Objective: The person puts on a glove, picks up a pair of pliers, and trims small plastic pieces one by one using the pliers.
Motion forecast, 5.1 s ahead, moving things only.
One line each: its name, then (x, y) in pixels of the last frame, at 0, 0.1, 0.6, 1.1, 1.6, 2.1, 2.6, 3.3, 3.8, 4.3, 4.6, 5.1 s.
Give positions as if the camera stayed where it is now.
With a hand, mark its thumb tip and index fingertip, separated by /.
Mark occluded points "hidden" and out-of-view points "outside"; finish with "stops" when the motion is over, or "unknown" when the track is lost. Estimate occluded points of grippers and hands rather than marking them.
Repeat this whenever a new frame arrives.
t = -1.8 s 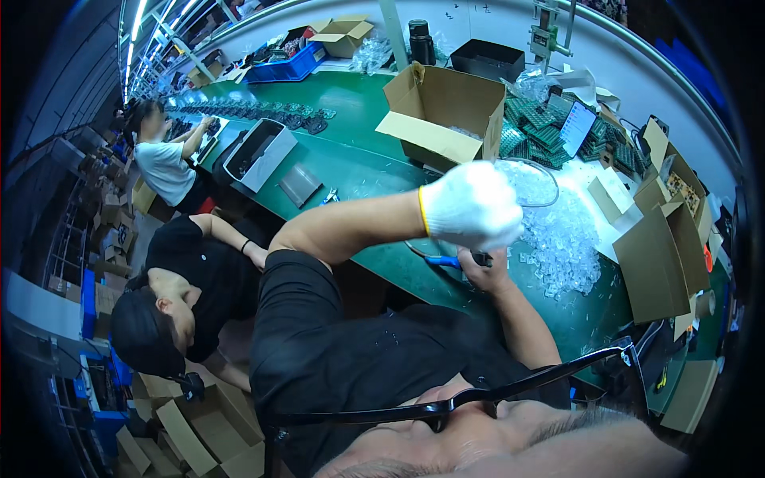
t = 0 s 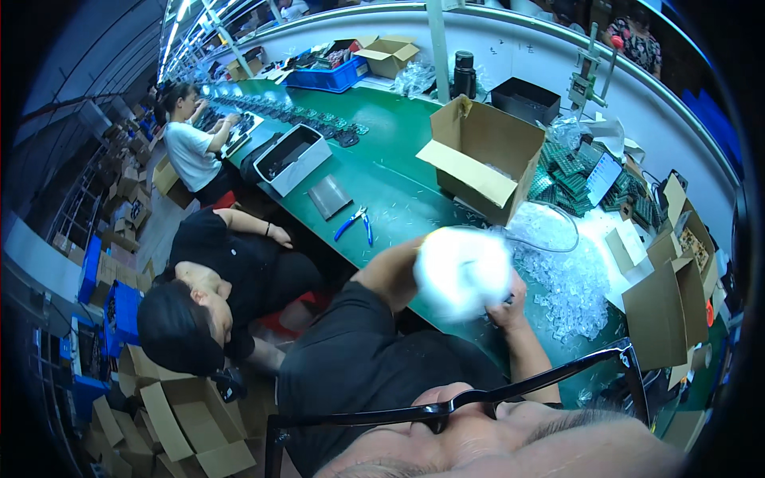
blue-handled pliers with cord: (507, 295) (485, 284) (486, 281) (497, 282) (496, 289) (509, 279) (490, 239) (495, 265) (497, 286) (499, 287) (496, 275) (496, 264)
small clear plastic piece: hidden hidden hidden hidden hidden hidden (551, 300) (541, 293) (533, 284) (529, 286) (526, 290) (517, 320)
left hand: (523, 287)/(515, 277) (498, 341)/(492, 324) (518, 82)/(500, 86) (520, 289)/(545, 224) (536, 254)/(540, 204) (495, 283)/(526, 237) (469, 256)/(510, 258) (477, 288)/(508, 277) (476, 305)/(506, 279) (479, 304)/(502, 286) (483, 292)/(501, 280) (478, 286)/(502, 269)
right hand: (487, 284)/(489, 269) (487, 282)/(490, 267) (489, 281)/(491, 267) (499, 272)/(499, 259) (491, 276)/(498, 261) (516, 260)/(519, 244) (555, 297)/(560, 290) (549, 291)/(551, 285) (540, 287)/(542, 282) (531, 288)/(537, 282) (535, 287)/(540, 284) (520, 322)/(521, 319)

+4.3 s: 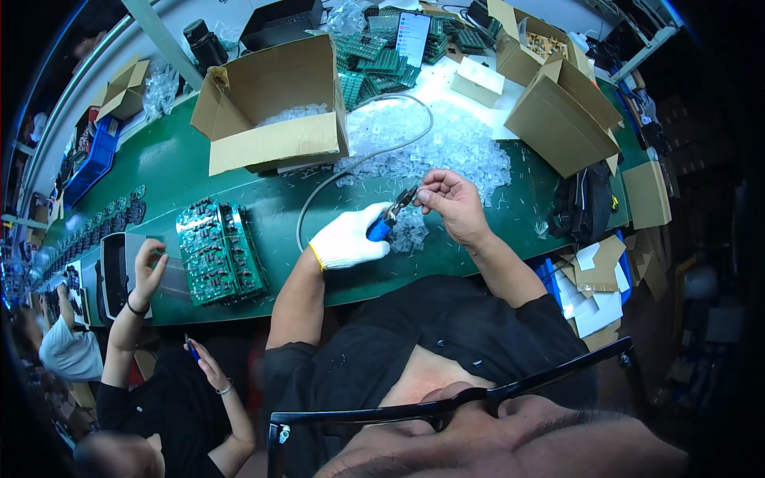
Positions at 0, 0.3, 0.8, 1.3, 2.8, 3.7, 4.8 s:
blue-handled pliers with cord: (390, 216) (376, 209) (367, 198) (370, 201) (380, 218) (378, 220) (369, 210)
small clear plastic piece: (417, 192) (417, 198) (429, 223) hidden hidden hidden hidden
small clear plastic piece: hidden hidden hidden (432, 197) (420, 189) (413, 190) (430, 209)
left hand: (388, 250)/(390, 211) (381, 236)/(384, 207) (371, 233)/(375, 196) (372, 235)/(376, 197) (380, 252)/(390, 226) (378, 255)/(392, 225) (376, 239)/(384, 217)
right hand: (422, 194)/(421, 182) (425, 189)/(425, 182) (433, 223)/(431, 218) (434, 202)/(436, 192) (422, 196)/(422, 178) (418, 199)/(422, 167) (436, 214)/(436, 201)

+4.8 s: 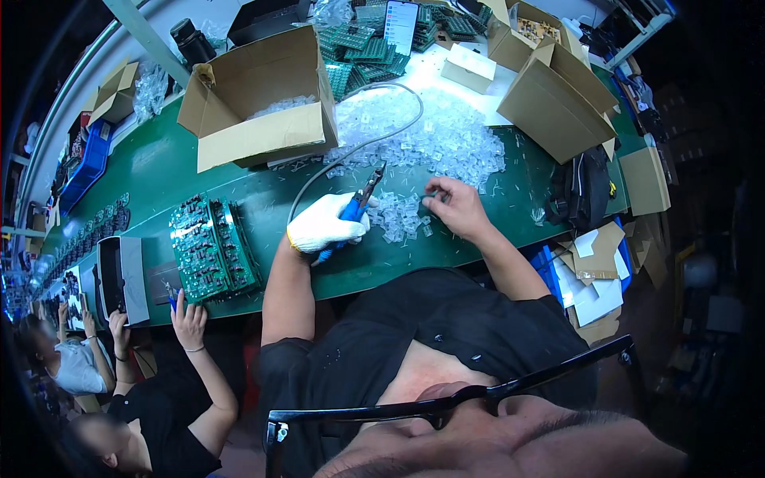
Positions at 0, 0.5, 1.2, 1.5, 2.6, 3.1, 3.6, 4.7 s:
small clear plastic piece: hidden (434, 161) (402, 175) (399, 177) (398, 181) (405, 208) hidden hidden
small clear plastic piece: hidden hidden hidden hidden hidden hidden (377, 159) (398, 174)
left hand: (367, 230)/(376, 208) (369, 230)/(378, 209) (372, 238)/(381, 218) (370, 241)/(376, 229) (375, 239)/(379, 225) (367, 219)/(370, 203) (368, 218)/(372, 201) (369, 238)/(379, 213)
right hand: (430, 203)/(429, 190) (435, 164)/(434, 156) (408, 175)/(404, 170) (404, 175)/(403, 172) (402, 177)/(403, 175) (407, 208)/(407, 202) (388, 169)/(380, 156) (399, 176)/(397, 155)

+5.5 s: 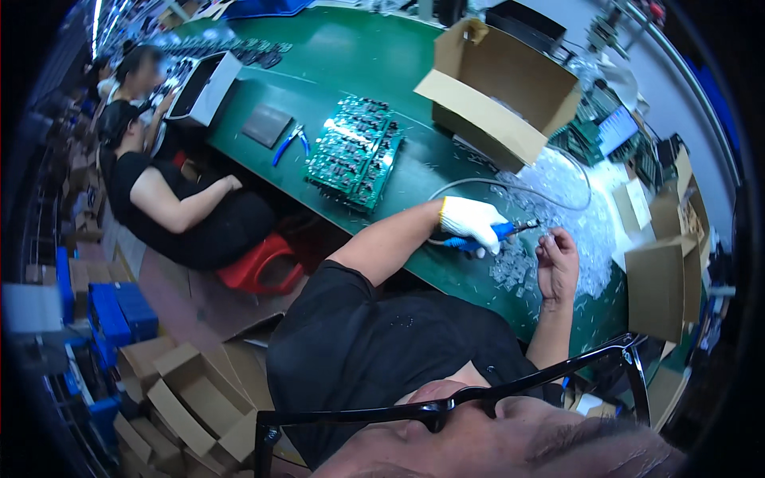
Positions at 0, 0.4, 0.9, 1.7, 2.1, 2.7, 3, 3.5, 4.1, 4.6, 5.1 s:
blue-handled pliers with cord: (507, 231) (508, 229) (502, 228) (499, 228) (500, 227) (500, 229) (498, 214) (498, 205) (499, 209) (498, 219) (500, 225)
small clear plastic piece: (544, 234) (546, 227) (539, 222) (536, 230) (537, 232) (535, 230) (535, 232) (518, 248) hidden hidden hidden
small clear plastic piece: hidden hidden hidden hidden hidden hidden hidden hidden (534, 212) (545, 231) (537, 224)
left hand: (498, 254)/(506, 245) (498, 252)/(503, 247) (491, 250)/(507, 241) (490, 253)/(495, 246) (488, 250)/(502, 241) (489, 255)/(496, 247) (494, 239)/(500, 232) (498, 229)/(506, 219) (497, 232)/(505, 223) (495, 243)/(502, 234) (494, 249)/(503, 242)
right hand: (547, 239)/(550, 231) (553, 233)/(556, 225) (545, 229)/(549, 222) (538, 236)/(542, 230) (541, 237)/(544, 231) (535, 236)/(540, 230) (537, 235)/(542, 232) (517, 255)/(523, 248) (532, 216)/(538, 211) (544, 233)/(549, 227) (543, 229)/(547, 219)

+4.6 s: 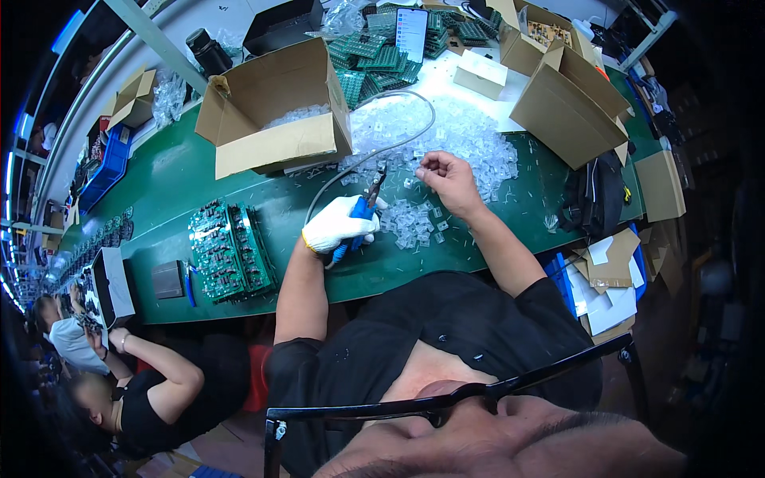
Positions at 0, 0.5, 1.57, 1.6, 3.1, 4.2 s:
small clear plastic piece: (418, 171) (402, 176) (398, 180) (398, 180) hidden hidden
right hand: (419, 173)/(420, 164) (409, 175)/(406, 164) (404, 177)/(404, 169) (404, 178)/(404, 169) (410, 186)/(405, 175) (404, 179)/(403, 173)

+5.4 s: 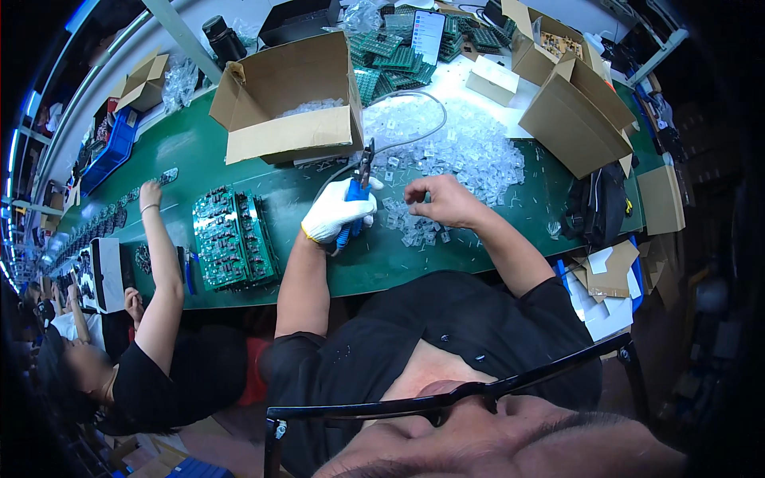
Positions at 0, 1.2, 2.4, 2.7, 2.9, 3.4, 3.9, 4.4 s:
blue-handled pliers with cord: (360, 185) (375, 199) (379, 204) (377, 205) (378, 203) (366, 194) (368, 194) (375, 198)
small clear plastic piece: hidden (410, 171) (406, 170) (406, 173) (406, 173) (416, 196) hidden hidden
small clear plastic piece: hidden hidden hidden hidden hidden hidden (401, 168) (417, 163)
left hand: (373, 204)/(378, 189) (386, 221)/(392, 206) (384, 228)/(393, 209) (385, 231)/(394, 211) (388, 228)/(393, 215) (379, 212)/(384, 198) (380, 213)/(385, 198) (387, 219)/(392, 206)
right hand: (412, 211)/(408, 198) (416, 169)/(413, 159) (413, 173)/(417, 141) (412, 175)/(417, 139) (412, 176)/(417, 139) (419, 201)/(415, 181) (406, 174)/(405, 164) (420, 162)/(416, 158)

